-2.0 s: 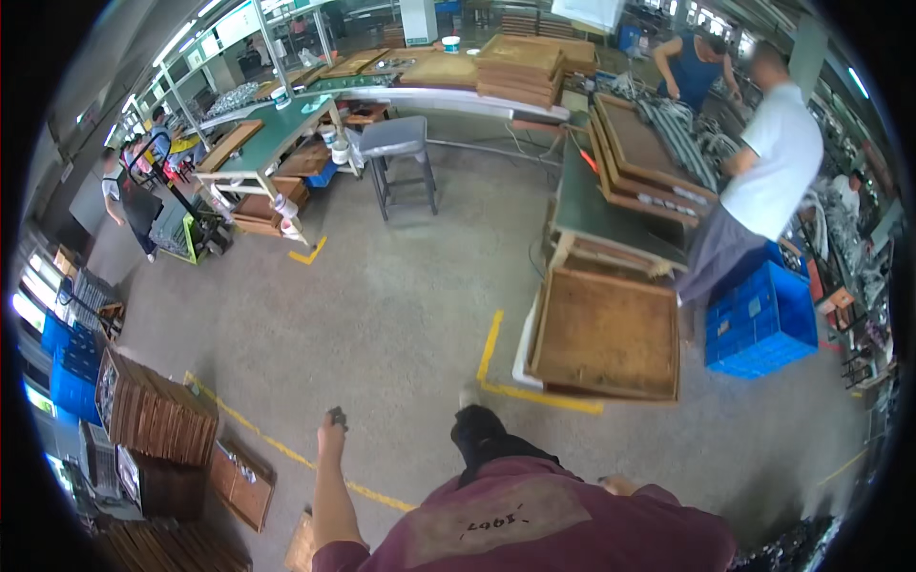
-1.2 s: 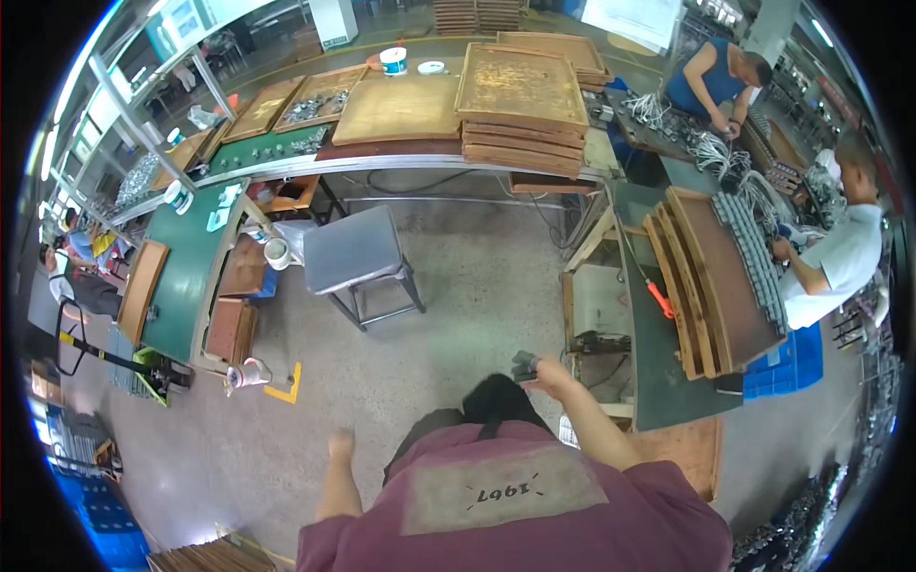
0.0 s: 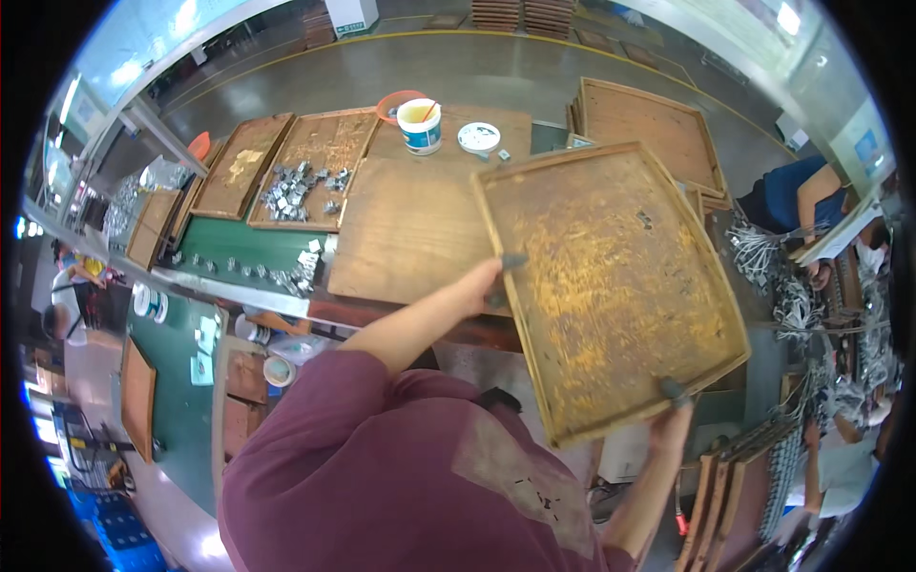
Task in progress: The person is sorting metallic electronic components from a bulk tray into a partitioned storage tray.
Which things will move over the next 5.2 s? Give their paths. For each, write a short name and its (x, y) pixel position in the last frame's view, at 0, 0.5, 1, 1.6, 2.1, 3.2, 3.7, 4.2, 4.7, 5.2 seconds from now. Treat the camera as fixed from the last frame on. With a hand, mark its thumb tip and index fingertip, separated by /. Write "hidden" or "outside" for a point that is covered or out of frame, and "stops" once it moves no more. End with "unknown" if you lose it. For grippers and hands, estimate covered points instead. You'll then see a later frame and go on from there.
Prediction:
wooden tray with worn yellow patches: (608, 286) (433, 249) (438, 232) (449, 236) stops
handful of metal components: (303, 269) (303, 269) (303, 269) (303, 269) (303, 269) (316, 281) (303, 260) (430, 177) (430, 197) (430, 197)
left hand: (516, 263)/(523, 270) (365, 311)/(382, 312) (412, 288)/(422, 289) (394, 357)/(395, 355) (397, 355)/(398, 349) (321, 300)/(301, 284) (307, 271)/(293, 249) (417, 188)/(414, 173) (281, 261)/(256, 252) (302, 259)/(293, 252)
right hand: (669, 381)/(669, 364) (523, 267)/(523, 276) (488, 276)/(500, 269) (412, 401)/(424, 390) (447, 351)/(462, 342) (331, 271)/(312, 257) (314, 258)/(306, 246) (444, 182)/(447, 167) (319, 272)/(313, 249) (314, 266)/(316, 257)

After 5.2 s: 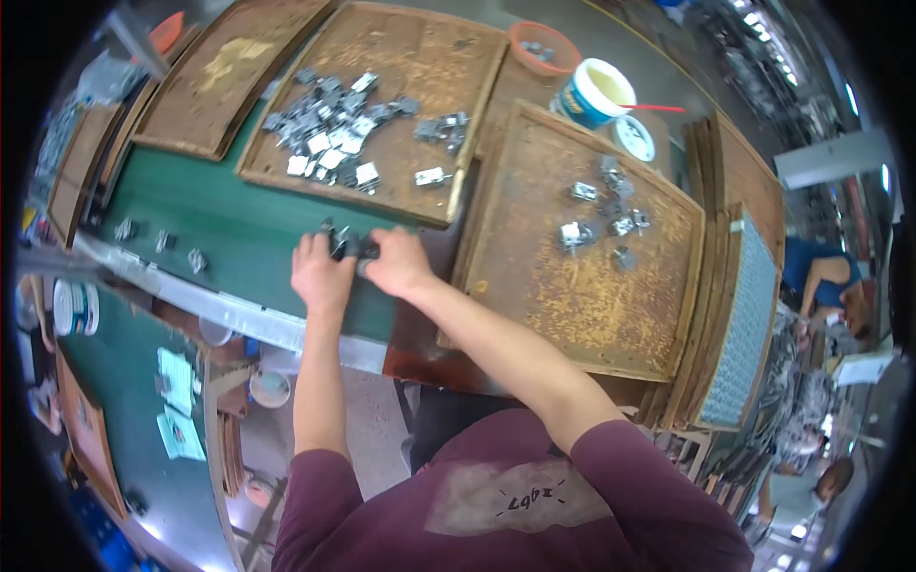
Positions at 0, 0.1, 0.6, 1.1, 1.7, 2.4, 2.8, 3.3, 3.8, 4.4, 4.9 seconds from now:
handful of metal components: (348, 246) (346, 253) (578, 209) hidden hidden hidden hidden hidden hidden hidden hidden
square metal component with shaft: hidden hidden hidden hidden hidden (610, 262) (657, 320) (647, 351) (650, 365) (646, 357) (639, 372)
small gray metal cover: hidden hidden hidden hidden hidden (738, 344) (705, 349) (680, 365) (660, 375) (653, 362) (643, 380)
left hand: (346, 246)/(330, 232) (343, 235)/(327, 223) (559, 198)/(554, 178) (586, 303)/(600, 284) (599, 269)/(613, 249) (615, 268)/(615, 254) (663, 341)/(664, 304) (658, 365)/(652, 338) (636, 377)/(658, 353) (624, 372)/(657, 341) (640, 395)/(663, 343)
right hand: (370, 262)/(371, 243) (364, 268)/(363, 257) (612, 213)/(615, 192) (767, 294)/(765, 290) (764, 264)/(765, 271) (746, 336)/(745, 324) (710, 344)/(712, 332) (680, 369)/(683, 348) (659, 386)/(673, 369) (650, 372)/(663, 351) (633, 392)/(634, 375)

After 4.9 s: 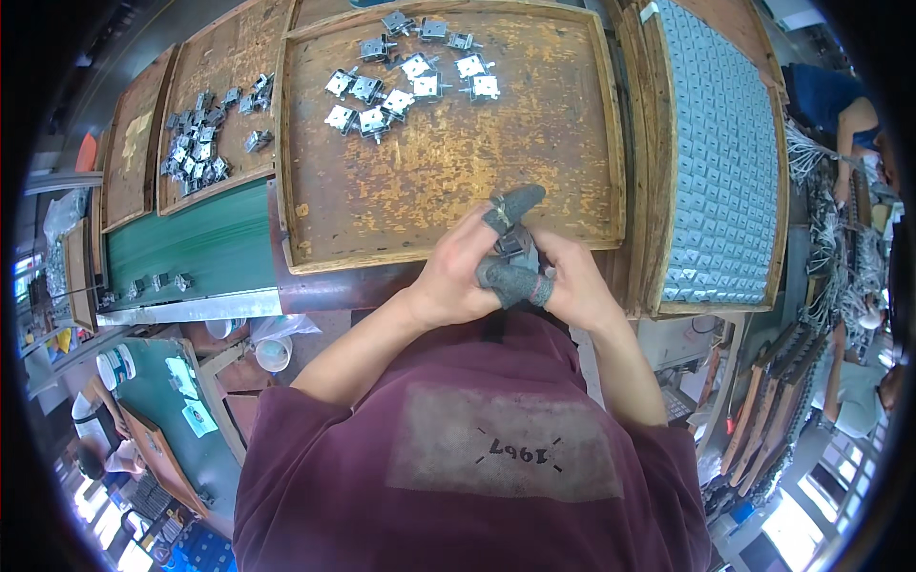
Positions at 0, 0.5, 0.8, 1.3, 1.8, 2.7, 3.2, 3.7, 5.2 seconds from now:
wooden tray with worn yellow patches: (451, 132) (451, 132) (450, 129) (456, 132) (441, 133) (445, 148) (418, 151) (412, 116) (425, 96)
plain wooden tray: hidden hidden hidden hidden hidden hidden hidden (352, 376) (275, 540)
square metal component with shaft: (511, 247) (427, 241) (295, 201) (270, 202) (485, 231) (520, 263) (523, 268) (526, 251) (529, 210)
left hand: (525, 280)/(528, 198) (424, 246)/(416, 208) (308, 204)/(294, 176) (288, 203)/(263, 169) (473, 243)/(477, 211) (291, 174)/(298, 165) (315, 219)/(330, 206) (298, 302)/(302, 276) (263, 505)/(260, 508)
right hand: (501, 277)/(522, 252) (524, 270)/(524, 271) (552, 222)/(520, 264) (544, 234)/(531, 235) (528, 243)/(512, 226) (561, 271)/(544, 233) (568, 276)/(549, 232) (572, 243)/(544, 208) (572, 203)/(546, 177)

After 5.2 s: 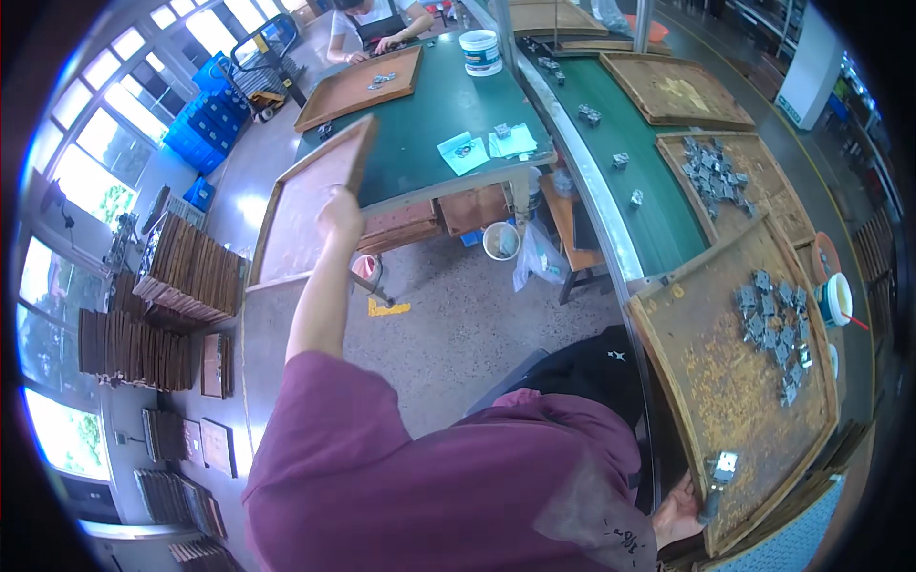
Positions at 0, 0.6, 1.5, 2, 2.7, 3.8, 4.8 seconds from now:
wooden tray with worn yellow patches: (741, 369) (714, 388) (722, 380) (722, 388) (722, 388) (717, 380) (743, 385)
plain wooden tray: (308, 207) (343, 188) (425, 169) stops
square metal component with shaft: (723, 466) (711, 460) (701, 441) (704, 439) (704, 439) (704, 439) hidden
square metal component with shaft: hidden hidden hidden hidden (675, 340) (676, 347) (721, 411)
left hand: (345, 205)/(338, 200) (412, 191)/(401, 185) (664, 292)/(656, 282) (655, 231)/(660, 216) (694, 334)/(705, 338) (668, 272)/(665, 264) (744, 425)/(759, 411)
right hand: (719, 495)/(722, 473) (699, 501)/(705, 479) (686, 474)/(692, 456) (666, 471)/(649, 468) unknown

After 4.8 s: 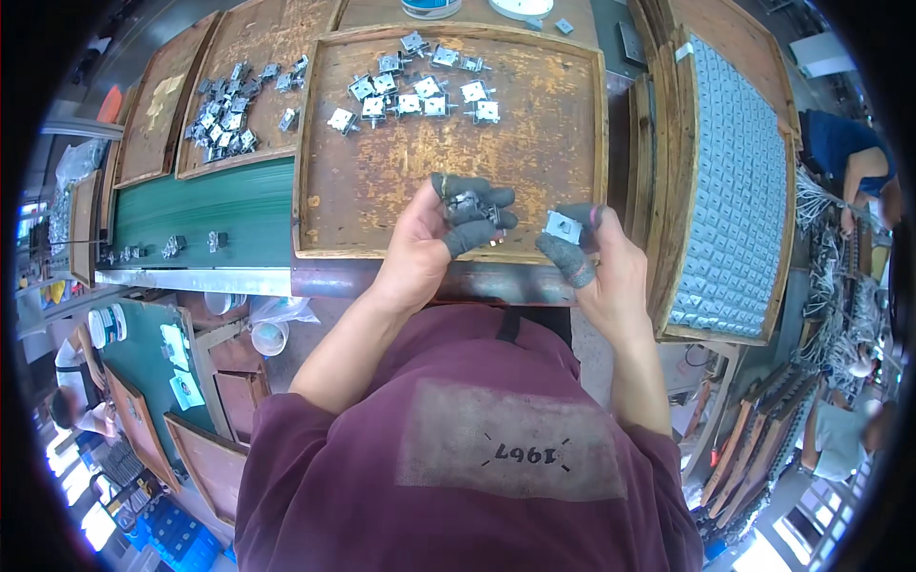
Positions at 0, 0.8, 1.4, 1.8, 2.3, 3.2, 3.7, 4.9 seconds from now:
square metal component with shaft: hidden hidden hidden hidden (487, 224) (594, 242) stops
square metal component with shaft: (467, 209) (506, 230) (507, 217) (504, 245) (410, 228) (578, 242) stops
small gray metal cover: (563, 227) (526, 234) (524, 217) (517, 252) hidden hidden hidden hidden
left hand: (485, 225)/(486, 174) (488, 253)/(513, 198) (511, 260)/(505, 174) (518, 274)/(518, 197) (424, 243)/(417, 185) (563, 250)/(569, 231) (560, 255)/(568, 235) (558, 261)/(578, 229)
right hand: (554, 240)/(564, 211) (541, 248)/(541, 222) (532, 232)/(532, 199) (491, 272)/(508, 247) (480, 226)/(510, 208) (611, 249)/(603, 221) (607, 255)/(613, 236) (786, 222)/(791, 217)

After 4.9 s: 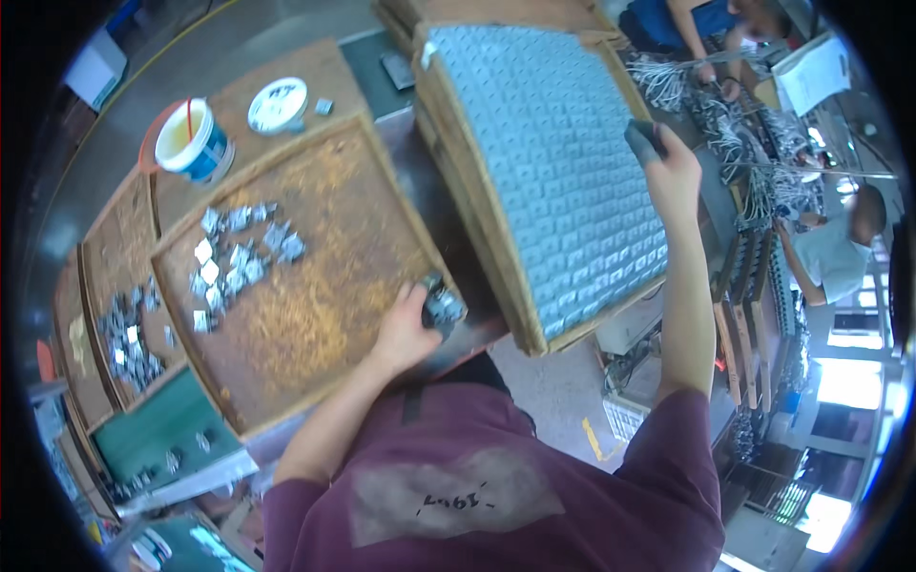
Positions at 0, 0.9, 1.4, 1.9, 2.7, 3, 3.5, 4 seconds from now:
square metal component with shaft: (205, 443) (205, 443) (180, 426) (299, 396) (396, 364) (392, 331) (417, 330) (428, 315)
small gray metal cover: hidden hidden (541, 174) (362, 357) (418, 358) hidden hidden hidden
left hand: (433, 326)/(434, 286) (282, 369)/(264, 354) (201, 408)/(192, 397) (328, 388)/(307, 350) (423, 380)/(390, 325) (409, 348)/(398, 294) (421, 348)/(413, 309) (256, 315)/(243, 308)
right hand: (637, 138)/(641, 128) (639, 37)/(637, 33) (519, 173)/(515, 126) (372, 369)/(367, 337) (396, 388)/(411, 351) (479, 253)/(491, 215) (608, 61)/(614, 65) (638, 48)/(633, 42)

